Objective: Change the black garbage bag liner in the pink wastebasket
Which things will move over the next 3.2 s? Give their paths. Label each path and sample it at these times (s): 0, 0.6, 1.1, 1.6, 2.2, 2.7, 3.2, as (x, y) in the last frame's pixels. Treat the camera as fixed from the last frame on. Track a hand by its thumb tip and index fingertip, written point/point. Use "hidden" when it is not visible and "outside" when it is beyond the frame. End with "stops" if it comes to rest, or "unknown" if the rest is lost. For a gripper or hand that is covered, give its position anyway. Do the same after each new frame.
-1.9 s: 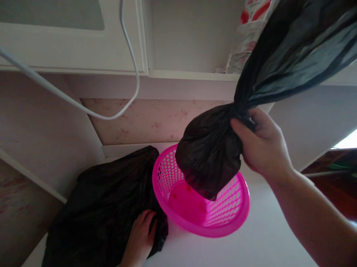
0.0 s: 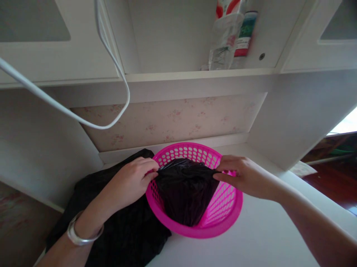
black garbage bag with trash: (187, 189) (187, 185) (192, 186) (186, 179) (184, 181) (179, 185) (187, 207)
left hand: (157, 173)/(160, 178) (153, 165)/(160, 164) (163, 174)/(167, 159) (111, 166)/(117, 146) (152, 171)/(156, 169) (172, 241)/(176, 245) outside
right hand: (213, 174)/(215, 178) (218, 168)/(216, 171) (226, 166)/(224, 152) (260, 152)/(261, 136) (223, 163)/(217, 153) (206, 215)/(183, 203) (254, 243)/(248, 234)

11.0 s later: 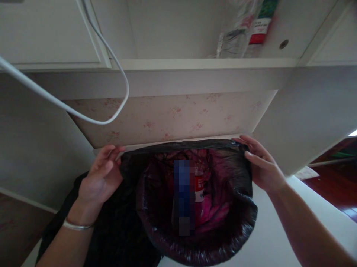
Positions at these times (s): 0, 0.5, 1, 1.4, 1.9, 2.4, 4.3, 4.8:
black garbage bag with trash: (192, 199) (195, 203) (198, 200) (192, 191) (192, 183) (190, 181) (250, 151) (222, 197)
pink plastic wastebasket: (194, 204) (194, 204) (194, 204) (194, 204) (194, 204) (194, 204) hidden (183, 152)
left hand: (114, 163)/(112, 148) (133, 209)/(138, 212) (89, 209)/(91, 200) (118, 209)/(121, 172) (135, 147)/(136, 143) (133, 160)/(140, 148) unknown
right hand: (243, 151)/(241, 137) (262, 196)/(252, 170) (310, 181)/(306, 171) (283, 193)/(259, 160) (256, 146)/(248, 141) (246, 169)/(227, 153) outside unknown

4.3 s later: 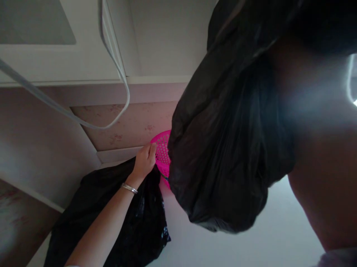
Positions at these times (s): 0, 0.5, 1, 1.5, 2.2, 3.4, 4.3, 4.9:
black garbage bag with trash: (229, 141) (210, 176) (192, 212) (192, 207) (192, 201) (192, 200) (192, 204) (196, 220)

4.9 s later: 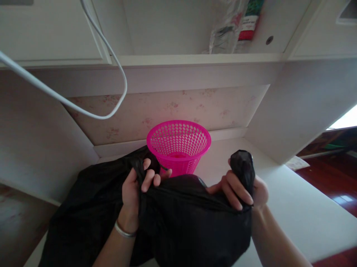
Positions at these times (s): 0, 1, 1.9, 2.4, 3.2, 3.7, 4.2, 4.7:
black garbage bag with trash: (195, 221) (198, 233) (208, 225) (207, 230) (193, 234) (196, 238) (196, 236) (199, 231)
left hand: (144, 163)/(144, 171) (197, 197)/(191, 195) (198, 194)/(195, 214) (193, 211)/(194, 206) (181, 210)/(189, 204) (187, 212)/(193, 210) (189, 206)/(186, 215) (188, 215)/(194, 221)
right hand: (242, 168)/(242, 195) (194, 203)/(195, 206) (208, 181)/(206, 179) (211, 168)/(210, 168) (197, 207)/(190, 188) (205, 201)/(192, 197) (199, 201)/(186, 186) (198, 199)/(187, 193)

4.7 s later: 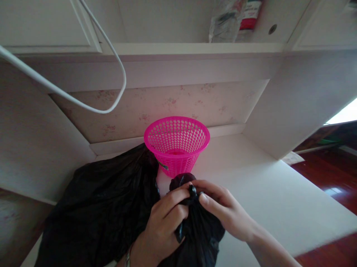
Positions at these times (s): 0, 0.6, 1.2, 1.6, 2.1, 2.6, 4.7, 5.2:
black garbage bag with trash: (198, 228) (200, 217) (195, 217) (196, 221) (193, 232) (189, 230) hidden (252, 160)
left hand: (187, 212)/(193, 219) (191, 223)/(182, 222) (180, 258)/(175, 261) (178, 239)/(172, 242) (191, 193)/(194, 193) (178, 180)/(181, 178) (155, 201)/(159, 205) (88, 190)/(87, 189)
right hand: (197, 197)/(186, 191) (199, 180)/(195, 189) (210, 161)/(210, 172) (212, 171)/(208, 177) (206, 202)/(200, 174) (183, 207)/(185, 212) unknown

